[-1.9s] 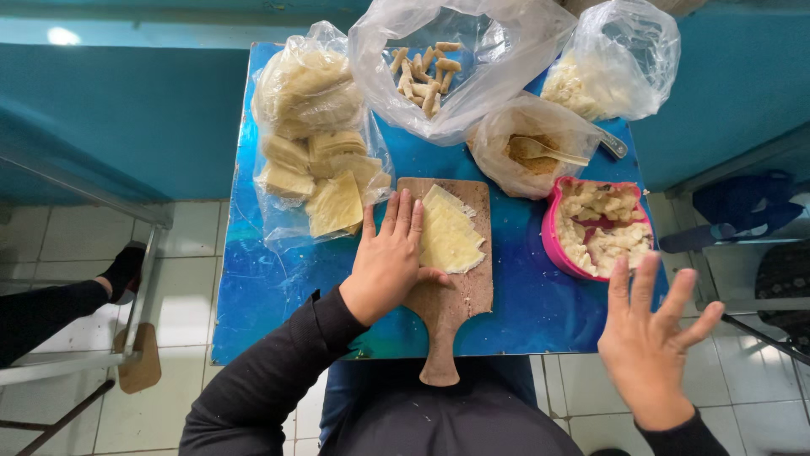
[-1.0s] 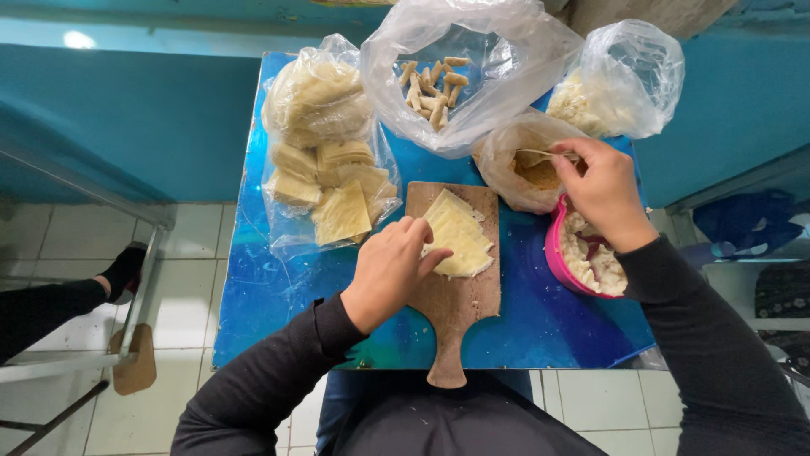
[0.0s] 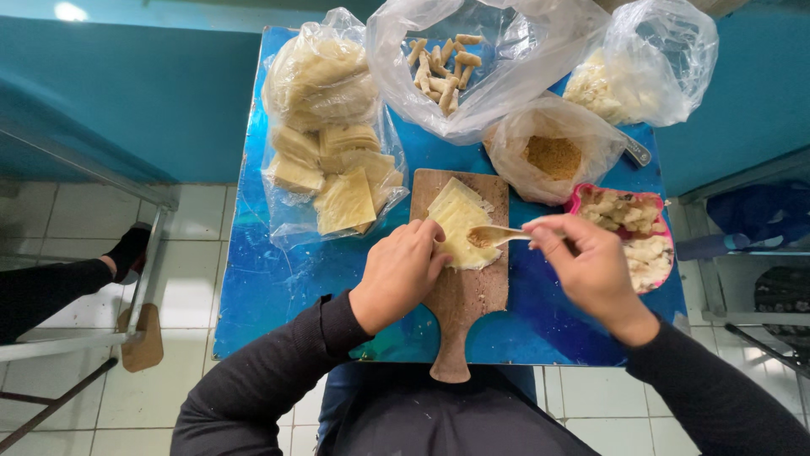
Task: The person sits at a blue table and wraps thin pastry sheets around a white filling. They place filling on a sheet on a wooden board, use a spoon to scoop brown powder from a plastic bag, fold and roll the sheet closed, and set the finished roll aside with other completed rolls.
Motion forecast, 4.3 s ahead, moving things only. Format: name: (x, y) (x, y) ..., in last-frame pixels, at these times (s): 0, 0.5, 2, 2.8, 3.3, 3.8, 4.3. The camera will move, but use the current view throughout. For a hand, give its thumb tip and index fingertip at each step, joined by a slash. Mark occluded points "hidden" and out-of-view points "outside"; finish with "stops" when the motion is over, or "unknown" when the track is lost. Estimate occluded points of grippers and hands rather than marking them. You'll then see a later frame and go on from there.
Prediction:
small cream plastic spoon: (501, 236) (493, 244) (577, 172) stops
left hand: (446, 258)/(436, 241) (447, 252)/(441, 246) (463, 255)/(464, 232) (462, 256)/(465, 234) (456, 260)/(465, 253) (469, 268)/(460, 254) (461, 259)/(462, 251)
right hand: (538, 234)/(529, 227) (540, 275)/(521, 258) (490, 255)/(495, 251) (496, 246)/(495, 230) (484, 251)/(490, 228) (478, 250)/(478, 243) (481, 263)/(481, 254)

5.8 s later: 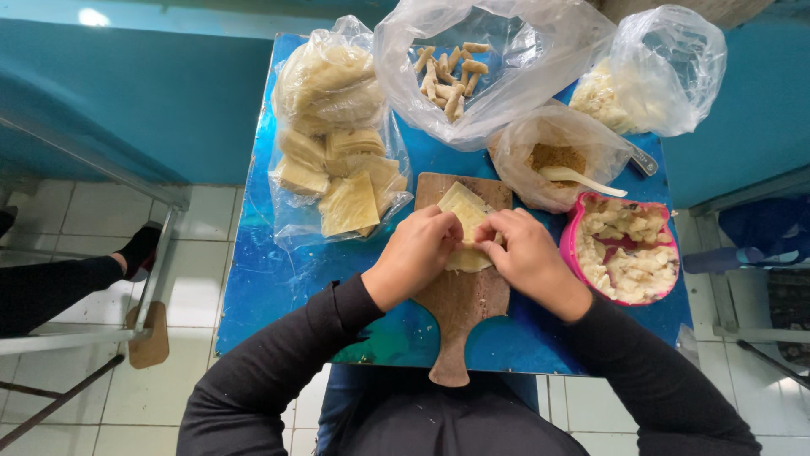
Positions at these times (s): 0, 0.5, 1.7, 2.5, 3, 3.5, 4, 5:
small cream plastic spoon: (581, 180) (581, 180) (581, 180) (581, 180) (581, 180) (582, 183) (552, 157) (560, 150)
thin yellow pastry sheet: (467, 231) (468, 227) (462, 226) (477, 83) stops
left hand: (453, 237)/(455, 236) (452, 247)/(459, 242) (453, 244)/(449, 220) (453, 246)/(446, 232) stops
right hand: (479, 244)/(483, 236) (478, 238)/(480, 234) (484, 241)/(468, 220) (505, 57)/(514, 28) (551, 269)/(599, 205) (599, 208)/(615, 196) (568, 169)/(566, 156) (575, 161)/(571, 155)

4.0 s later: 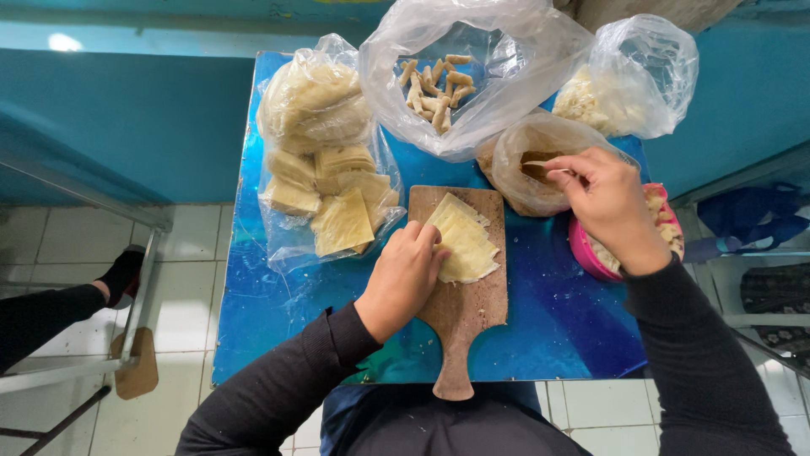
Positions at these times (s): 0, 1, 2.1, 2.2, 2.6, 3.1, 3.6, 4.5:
small cream plastic spoon: (539, 163) (546, 156) (581, 164) (578, 164) (499, 237) (488, 256) (570, 167) (477, 259)
right hand: (554, 173)/(552, 161) (560, 166)/(556, 159) (620, 146)/(602, 154) (621, 146)/(605, 151) (537, 230)/(521, 228) (528, 285)/(509, 272) (598, 153)/(587, 156) (507, 280)/(492, 268)

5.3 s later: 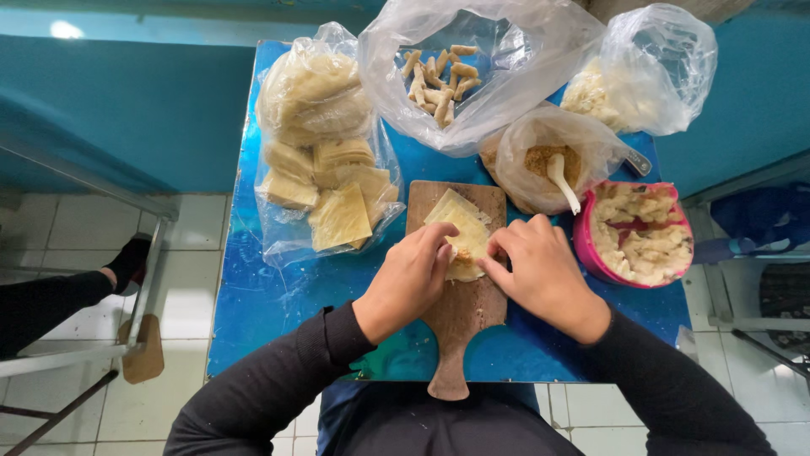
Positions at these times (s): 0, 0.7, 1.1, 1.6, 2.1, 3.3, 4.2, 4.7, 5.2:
thin yellow pastry sheet: (464, 243) (463, 246) (460, 243) (461, 240) (456, 230) (459, 228) (457, 227) (452, 218) (469, 205)
left hand: (450, 248)/(452, 230) (446, 266)/(458, 243) (445, 265)/(453, 259) (453, 259)/(448, 254) (441, 247)/(445, 243) (445, 239)/(450, 236) (442, 235)/(444, 234) (443, 233)/(448, 197) (463, 209)/(460, 206)
right hand: (484, 260)/(495, 252) (470, 261)/(475, 244) (470, 274)/(468, 259) (469, 258)/(475, 256) (466, 244)/(468, 239) (466, 236)/(466, 230) (469, 236)/(463, 229) (474, 234)/(456, 213) (498, 214)/(500, 184)

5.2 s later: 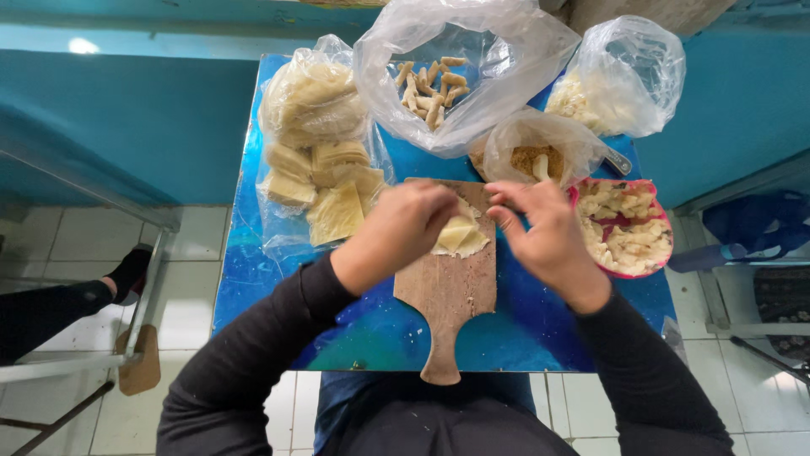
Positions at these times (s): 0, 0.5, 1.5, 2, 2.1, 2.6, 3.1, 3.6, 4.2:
small cream plastic spoon: (543, 170) (545, 171) (575, 162) (565, 162) (571, 162) (486, 220) (462, 238) (507, 212) (555, 185)
left hand: (455, 210)/(453, 207) (438, 252)/(450, 230) (429, 240)/(418, 232) (430, 240)/(422, 231) (432, 238)/(423, 230) (430, 237)/(427, 221) (432, 238)/(431, 217) (440, 238)/(442, 219) (443, 245)/(452, 223)
right hand: (489, 214)/(490, 185) (542, 194)/(540, 173) (618, 144)/(602, 152) (601, 148)/(586, 155) (614, 146)/(599, 152) (519, 206)/(507, 209) (486, 266)/(473, 252) (545, 210)/(547, 183) (475, 236)/(483, 227)

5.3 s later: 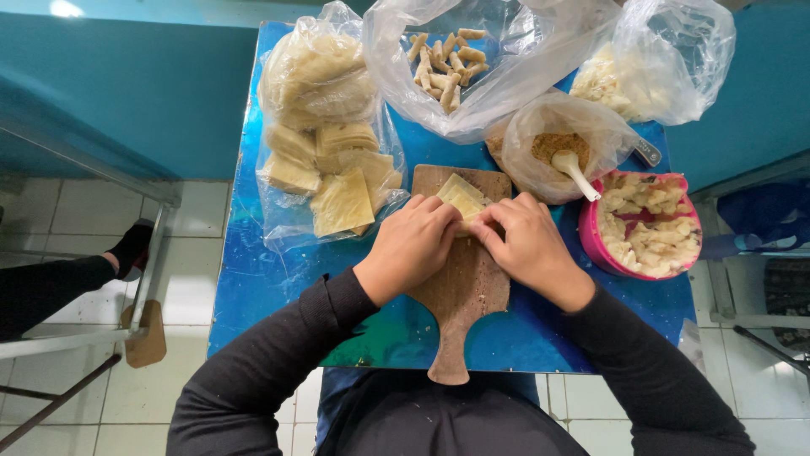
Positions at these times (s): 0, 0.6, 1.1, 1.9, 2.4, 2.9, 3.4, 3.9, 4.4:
small cream plastic spoon: (576, 175) (576, 175) (576, 175) (576, 175) (576, 175) (576, 175) (576, 175) (579, 156) (579, 153)
thin yellow pastry sheet: (464, 214) (464, 210) (463, 214) (459, 210) (457, 199) (465, 182) (486, 79) hidden hidden
thin yellow pastry sheet: hidden hidden hidden hidden hidden (459, 210) (459, 210) (462, 209) (497, 203)
left hand: (456, 227)/(454, 224) (453, 232)/(454, 222) (449, 221)/(449, 215) (453, 218)/(451, 210) (441, 215)/(448, 195) (448, 210)/(446, 174) (489, 96)/(474, 49) (440, 207)/(427, 194) (483, 200)/(480, 173)
right hand: (475, 229)/(484, 228) (476, 232)/(471, 220) (474, 224)/(477, 218) (474, 217)/(469, 211) (475, 219)/(460, 203) (477, 187)/(469, 153) (559, 204)/(580, 154) (586, 141)/(584, 142) (618, 131)/(596, 143)

